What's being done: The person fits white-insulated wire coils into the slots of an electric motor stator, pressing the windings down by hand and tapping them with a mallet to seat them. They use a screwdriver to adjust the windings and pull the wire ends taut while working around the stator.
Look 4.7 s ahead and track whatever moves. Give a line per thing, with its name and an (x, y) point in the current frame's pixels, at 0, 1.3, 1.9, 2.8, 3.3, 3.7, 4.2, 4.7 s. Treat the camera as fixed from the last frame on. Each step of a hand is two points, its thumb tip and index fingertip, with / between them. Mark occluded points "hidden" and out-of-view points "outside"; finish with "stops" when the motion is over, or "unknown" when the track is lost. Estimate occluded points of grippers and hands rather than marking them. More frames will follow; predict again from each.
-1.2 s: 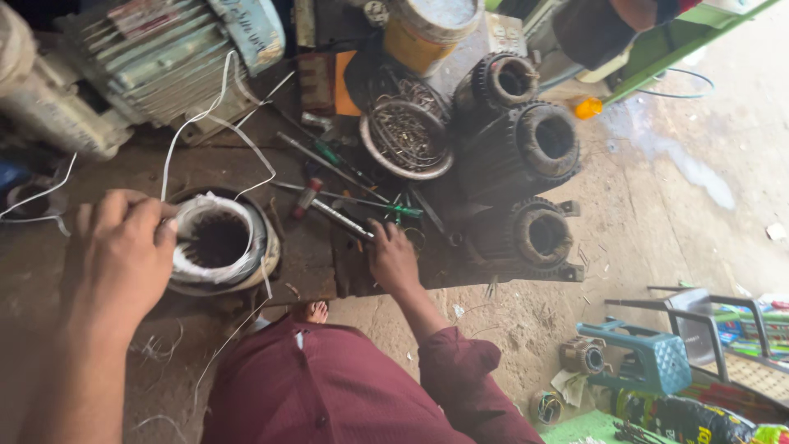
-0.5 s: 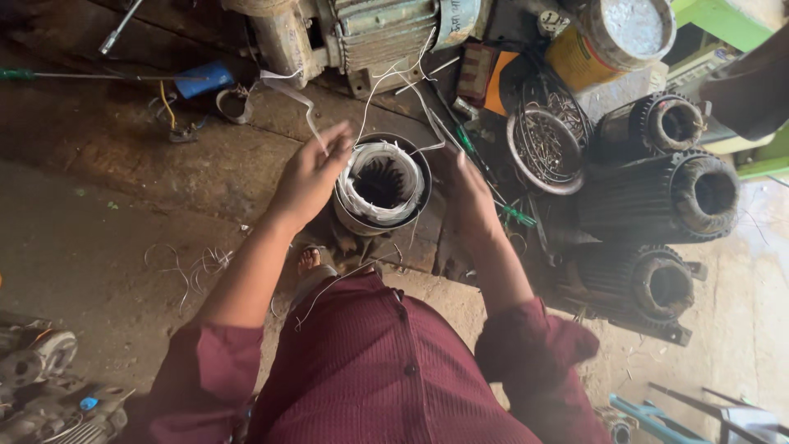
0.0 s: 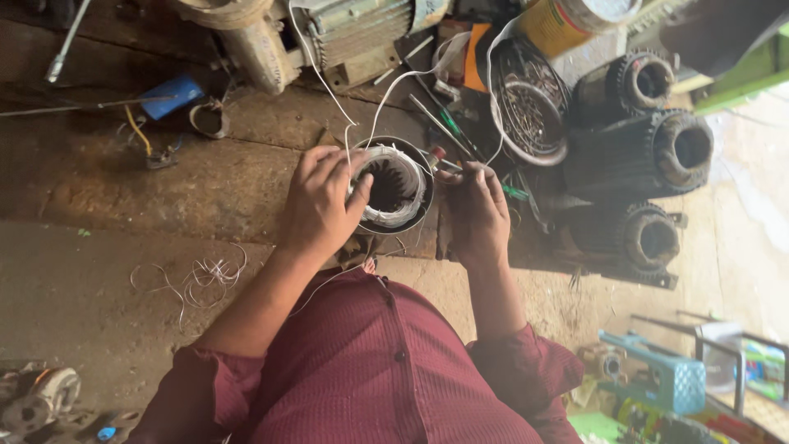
white stator lead wire: (327, 84) (353, 43) (353, 43) (353, 43) (353, 43) (348, 52) (323, 32) hidden
white stator lead wire: (413, 72) (413, 72) (413, 72) (413, 72) (413, 72) (413, 72) (413, 72) (428, 106)
white stator lead wire: (496, 111) (496, 171) stops
white stator lead wire: (330, 280) (330, 280) (353, 226) (367, 270) (464, 245) (430, 297) (450, 306) (450, 306)
left hand: (369, 177)/(364, 149) (320, 130)/(320, 100) (373, 252)/(369, 234) (367, 237)/(354, 235) (426, 228)/(421, 213) (395, 133)/(379, 96) (345, 44)/(349, 63) unknown
right hand: (481, 176)/(468, 169) (421, 205)/(415, 182) (397, 251)/(386, 212) (437, 246)/(437, 224) (559, 282)/(539, 273) (742, 337)/(728, 331) (608, 280)/(591, 274) (448, 147)/(456, 111)

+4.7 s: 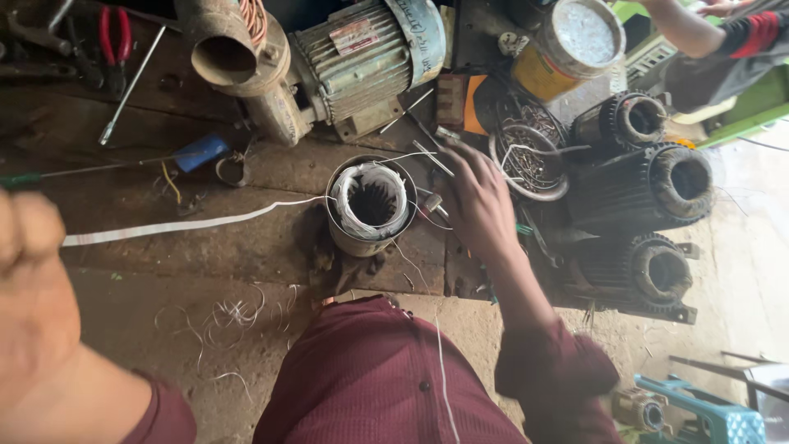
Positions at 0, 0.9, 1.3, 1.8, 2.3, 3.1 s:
white stator lead wire: hidden hidden (303, 130) (303, 82) outside (423, 71)
white stator lead wire: (419, 153) (483, 223) (432, 160) (346, 151) outside (471, 27)
white stator lead wire: (441, 358) (441, 358) (441, 358) (440, 338) (480, 255) (447, 313)
right hand: (440, 188)/(446, 156) (559, 257)/(557, 238) (781, 439)/(775, 434) (415, 302)/(426, 266) (570, 289)/(530, 279) outside

